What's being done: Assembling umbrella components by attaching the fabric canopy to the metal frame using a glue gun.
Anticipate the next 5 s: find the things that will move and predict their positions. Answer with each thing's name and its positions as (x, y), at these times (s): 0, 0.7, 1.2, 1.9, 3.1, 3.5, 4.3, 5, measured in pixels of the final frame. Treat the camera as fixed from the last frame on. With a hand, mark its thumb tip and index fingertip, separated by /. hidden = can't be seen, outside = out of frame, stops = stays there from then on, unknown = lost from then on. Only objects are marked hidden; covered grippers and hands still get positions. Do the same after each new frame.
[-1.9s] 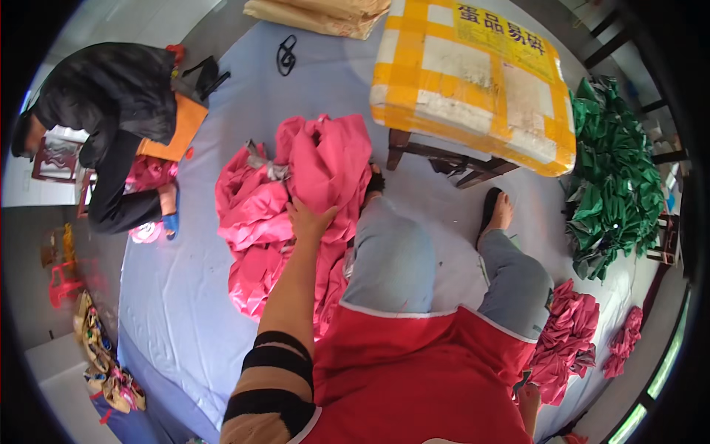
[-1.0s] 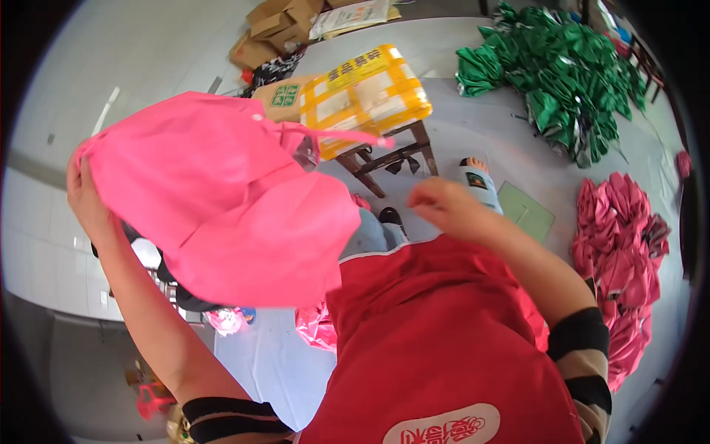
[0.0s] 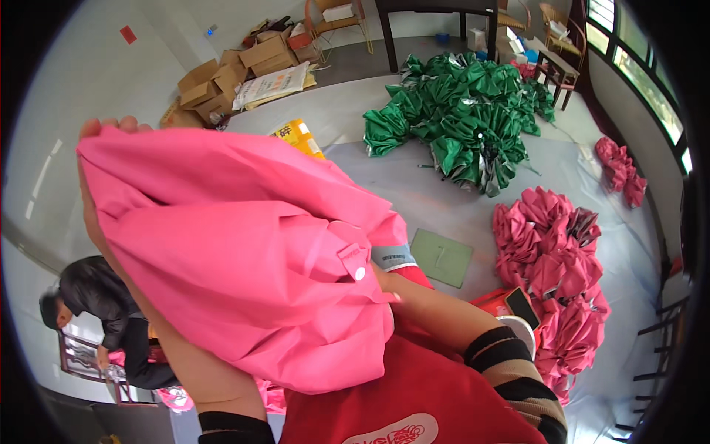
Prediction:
pink umbrella with silver lining: (244, 250) (296, 202) (320, 243) (285, 241) outside outside outside outside
left hand: (93, 152)/(96, 120) (214, 219)/(212, 208) (295, 274)/(256, 231) (231, 251)/(239, 246) (341, 197)/(350, 184) (325, 185)/(341, 214) (371, 218)/(388, 240) unknown
right hand: (330, 284)/(315, 263) (353, 230)/(357, 243) (331, 262)/(340, 272) (351, 271)/(357, 271) (357, 74)/(356, 96) (318, 42)/(304, 73) (303, 5)/(301, 26) outside/(369, 4)

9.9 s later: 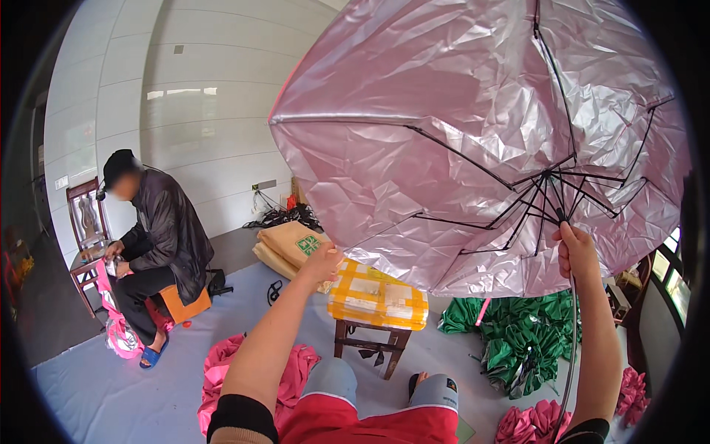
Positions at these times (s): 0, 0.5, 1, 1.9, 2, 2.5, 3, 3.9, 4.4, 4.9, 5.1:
pink umbrella with silver lining: (538, 169) (532, 177) (531, 185) (541, 235) (552, 235) (570, 239) (572, 324) (478, 308) (417, 303) (431, 318) (443, 332)
left hand: (344, 254)/(335, 253) (318, 211)/(322, 219) (342, 212)/(336, 197) (351, 134)/(340, 114) (366, 147)/(354, 133) (432, 309)/(429, 310) (510, 413)/(504, 432) (445, 412)/(450, 399) (399, 436)/(410, 415) (400, 430)/(407, 410) (413, 437)/(425, 417)
right hand: (564, 223)/(558, 240) (557, 231)/(558, 247) (560, 229)/(559, 246) (570, 242)/(564, 255) (576, 245)/(569, 258) (591, 257)/(579, 262) (587, 264)/(578, 271) (484, 272)/(480, 277) (468, 314)/(460, 316) (517, 388)/(506, 398) (506, 392)/(501, 397)

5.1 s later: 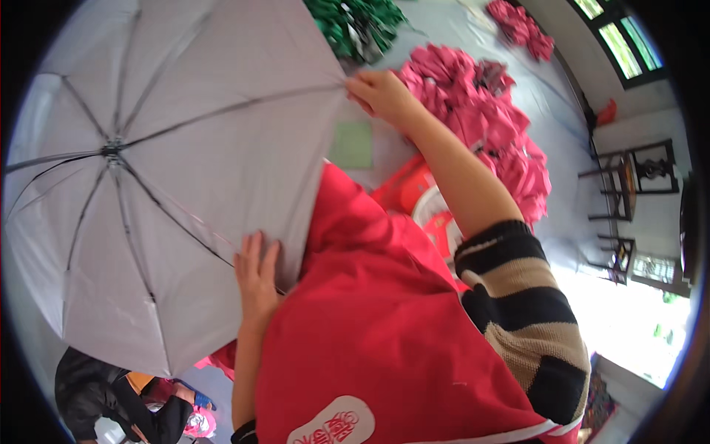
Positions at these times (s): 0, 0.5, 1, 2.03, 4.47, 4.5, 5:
pink umbrella with silver lining: (128, 158) (149, 158) (143, 187) (161, 183) (135, 185) stops
red tagging gun with white trigger: (439, 231) (439, 231) (472, 222) (188, 186) stops
left hand: (291, 275)/(268, 243) (273, 279)/(267, 280) (238, 278)/(222, 271) (186, 209)/(174, 201) (105, 373)/(98, 378) (65, 296)/(59, 308) (82, 353)/(78, 354)
right hand: (348, 85)/(350, 96) (440, 234)/(455, 228) (471, 225)/(470, 220) (181, 195)/(185, 195) (186, 187)/(188, 189) (182, 190)/(184, 192) (182, 191)/(184, 193)

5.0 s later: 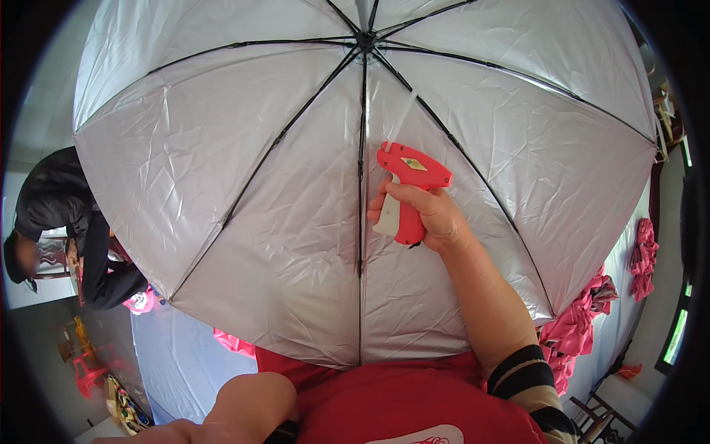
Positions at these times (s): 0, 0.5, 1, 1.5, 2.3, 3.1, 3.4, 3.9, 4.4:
pink umbrella with silver lining: (364, 111) (364, 111) (351, 126) (353, 116) (357, 110) (359, 114) (359, 110) (362, 109) (353, 175)
red tagging gun with white trigger: (408, 186) (411, 188) (404, 182) (405, 188) (409, 184) (410, 183) (410, 182) (409, 182) (424, 277)
right hand: (394, 186)/(385, 183) (394, 186)/(388, 184) (388, 177)/(381, 176) (387, 185)/(379, 186) (394, 186)/(380, 190) (394, 185)/(382, 189) (395, 182)/(382, 187) (391, 180)/(384, 191) (409, 272)/(395, 281)

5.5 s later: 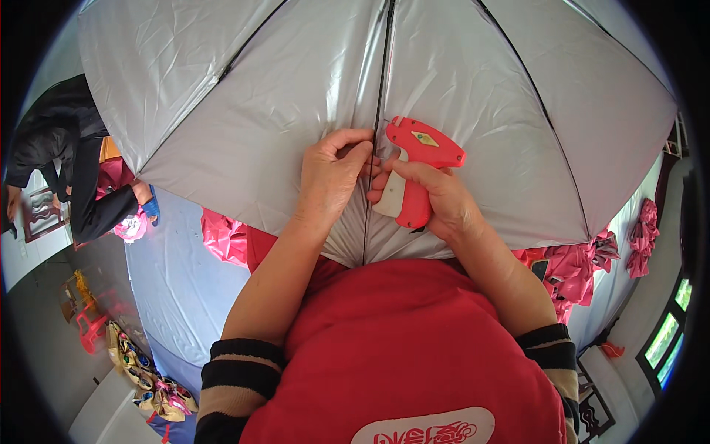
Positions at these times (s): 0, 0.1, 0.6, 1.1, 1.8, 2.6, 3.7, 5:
pink umbrella with silver lining: (379, 72) (379, 74) (381, 79) (382, 48) (386, 37) (379, 56) (384, 8) outside
red tagging gun with white trigger: (417, 165) (419, 172) (419, 175) (421, 174) (421, 160) (417, 171) (503, 151) (445, 52)
left hand: (368, 144)/(373, 136) (368, 144)/(371, 135) (370, 144)/(371, 135) (366, 142)/(368, 132) (360, 137)/(363, 130) (356, 138)/(357, 134) (283, 108)/(252, 75) (389, 64)/(385, 29)
right hand: (401, 163)/(389, 161) (402, 170)/(390, 170) (405, 171)/(391, 169) (410, 173)/(394, 173) (405, 156)/(394, 156) (401, 169)/(387, 171) (481, 146)/(464, 147) (429, 47)/(418, 52)

